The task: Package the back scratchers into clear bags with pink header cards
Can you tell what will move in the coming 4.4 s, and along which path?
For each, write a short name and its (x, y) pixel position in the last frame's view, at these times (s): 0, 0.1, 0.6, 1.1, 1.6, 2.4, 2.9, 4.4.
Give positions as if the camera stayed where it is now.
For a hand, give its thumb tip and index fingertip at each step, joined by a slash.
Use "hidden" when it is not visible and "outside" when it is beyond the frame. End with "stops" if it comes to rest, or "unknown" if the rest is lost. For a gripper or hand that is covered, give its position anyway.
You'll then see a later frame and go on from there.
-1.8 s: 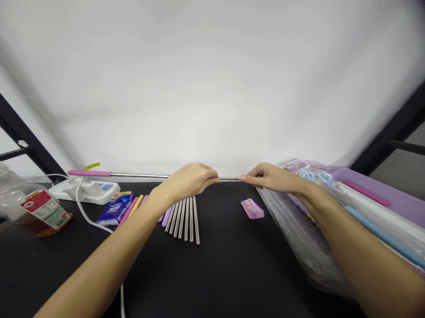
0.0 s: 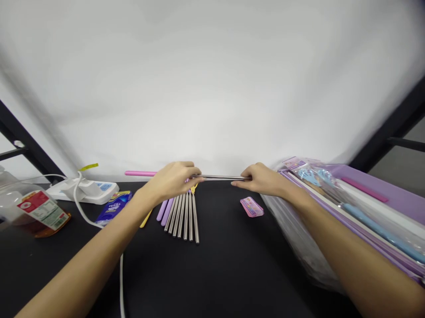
pink telescopic back scratcher: (196, 177) (197, 180) (215, 174) (221, 180) (208, 172) (178, 163) (159, 163) (207, 174)
left hand: (208, 181)/(203, 179) (213, 185)/(211, 177) (202, 176)/(193, 179) (219, 182)/(208, 182) (197, 173)/(193, 173) (195, 170)/(190, 165) (204, 171)/(201, 171) (194, 172)/(191, 171)
right hand: (230, 185)/(251, 185) (225, 185)/(245, 187) (238, 179)/(258, 180) (219, 184)/(235, 190) (231, 179)/(254, 181) (233, 171)/(258, 175) (225, 176)/(250, 178) (229, 179)/(245, 181)

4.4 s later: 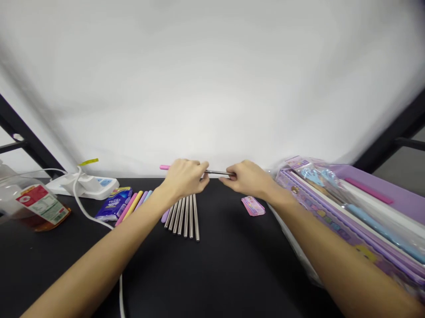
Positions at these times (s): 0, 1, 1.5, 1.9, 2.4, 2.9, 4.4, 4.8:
pink telescopic back scratcher: (209, 171) (194, 167) (175, 163) (165, 166) (152, 165) (198, 166) (223, 191) (224, 188)
left hand: (195, 169)/(192, 168) (196, 168)/(191, 167) (197, 166)/(190, 167) (194, 167)/(190, 168) (202, 168)/(197, 171) (192, 166)/(188, 169) (222, 194)/(215, 198) (220, 191)/(215, 196)
right hand: (230, 177)/(246, 179) (227, 174)/(248, 180) (237, 173)/(256, 180) (242, 173)/(260, 177) (228, 173)/(244, 178) (237, 173)/(253, 177) (275, 193)/(278, 190) (261, 172)/(264, 174)

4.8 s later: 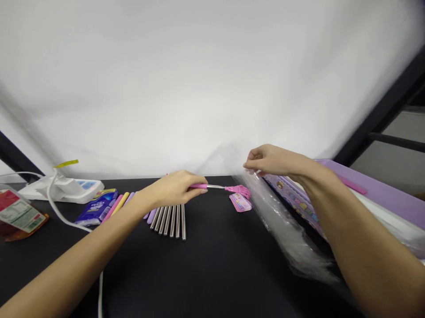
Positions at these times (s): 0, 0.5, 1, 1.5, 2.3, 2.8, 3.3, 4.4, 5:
pink telescopic back scratcher: (210, 186) (208, 188) (202, 189) (202, 192) (206, 193) (206, 199) hidden (199, 187) (192, 191)
clear plastic bag: (262, 201) (224, 175) (247, 196) (248, 212) (247, 225) (247, 226) (266, 207) (244, 144) (236, 188)
left hand: (206, 190)/(202, 194) (205, 190)/(199, 196) (197, 191)/(194, 196) (198, 194)/(193, 199) (201, 196)/(199, 201) (202, 201)/(196, 208) unknown
right hand: (246, 169)/(249, 171) (232, 182)/(232, 168) (240, 181)/(242, 179) (235, 188)/(238, 176) (265, 170)/(262, 156) (229, 192)/(236, 173) (254, 173)/(254, 161) (239, 143)/(232, 145) (226, 161)/(229, 157)

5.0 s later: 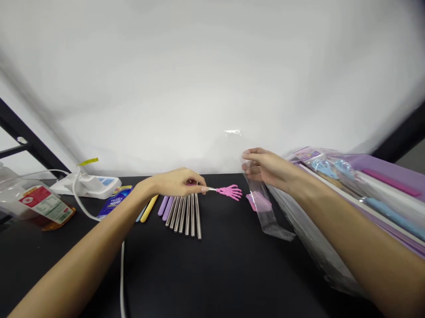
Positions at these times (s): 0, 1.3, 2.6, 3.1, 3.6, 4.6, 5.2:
pink telescopic back scratcher: (206, 189) (201, 185) (201, 187) (200, 188) (202, 188) (202, 177) (211, 173)
clear plastic bag: (256, 187) (249, 146) (248, 137) (239, 145) (242, 133) (252, 132) (289, 133)
left hand: (207, 191)/(202, 197) (203, 188)/(200, 190) (206, 193)/(202, 191) (205, 192)/(201, 192) (206, 192)/(204, 192) (208, 179)/(211, 174) (215, 178)/(220, 168)
right hand: (242, 157)/(245, 154) (233, 163)/(238, 166) (231, 155)/(240, 165) (231, 157)/(237, 166) (229, 175)/(232, 177) (230, 161)/(228, 170) (232, 161)/(227, 166)

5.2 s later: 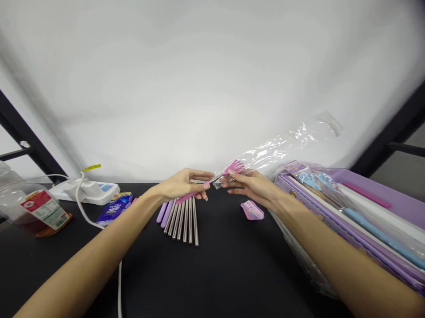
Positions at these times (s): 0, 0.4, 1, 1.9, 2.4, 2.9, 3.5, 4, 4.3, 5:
pink telescopic back scratcher: (210, 182) (215, 181) (228, 178) (250, 171) (249, 172) (246, 172) (225, 206) (227, 242) (231, 255) (232, 258)
clear plastic bag: (276, 150) (264, 160) (258, 163) (254, 169) (246, 174) (250, 170) (225, 211) (227, 242) (231, 251) (232, 254)
left hand: (214, 186)/(218, 177) (216, 186)/(214, 182) (218, 187)/(215, 184) (220, 186)/(218, 179) (211, 200)/(225, 176) (226, 193)/(222, 178) (215, 173)/(214, 164) (220, 195)/(220, 170) (225, 207)/(228, 180) (227, 212)/(231, 185)
right hand: (229, 171)/(225, 176) (231, 172)/(225, 171) (232, 169)/(229, 168) (232, 173)/(228, 171) (236, 176)/(235, 168) (229, 187)/(226, 174) (218, 203)/(221, 200) (231, 194)/(240, 201) (248, 213)/(262, 208) (252, 211)/(262, 201)

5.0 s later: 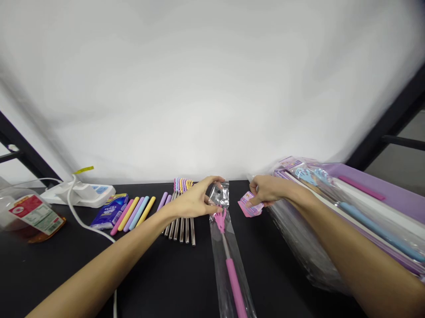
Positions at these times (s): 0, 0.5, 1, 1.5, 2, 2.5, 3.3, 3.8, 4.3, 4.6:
pink telescopic back scratcher: (228, 257) (229, 261) (229, 263) (228, 260) (227, 258) (221, 257) (217, 256) (220, 254) (222, 256) (222, 251)
clear plastic bag: (228, 253) (229, 256) (229, 257) (228, 254) (227, 254) (220, 254) (217, 253) (219, 252) (221, 254) (221, 250)
pink header card: (248, 201) (249, 200) (248, 197) (226, 175) (227, 184) (227, 185) (223, 189) (223, 190) (223, 192) (220, 187)
left hand: (223, 211)/(227, 183) (224, 214)/(229, 185) (225, 216)/(230, 185) (226, 210)/(226, 176) (223, 209)/(223, 169) (224, 208)/(223, 170) (224, 205)/(221, 167) (225, 204)/(222, 165) (226, 206)/(223, 165) (225, 201)/(218, 163)
right hand: (249, 208)/(259, 198) (248, 209)/(256, 199) (244, 206)/(255, 197) (230, 178)/(226, 181) (232, 186)/(238, 190) (236, 185)/(240, 190) (227, 188)/(231, 185) (225, 183)/(227, 181) (222, 182)/(224, 181) (225, 188)/(223, 186)

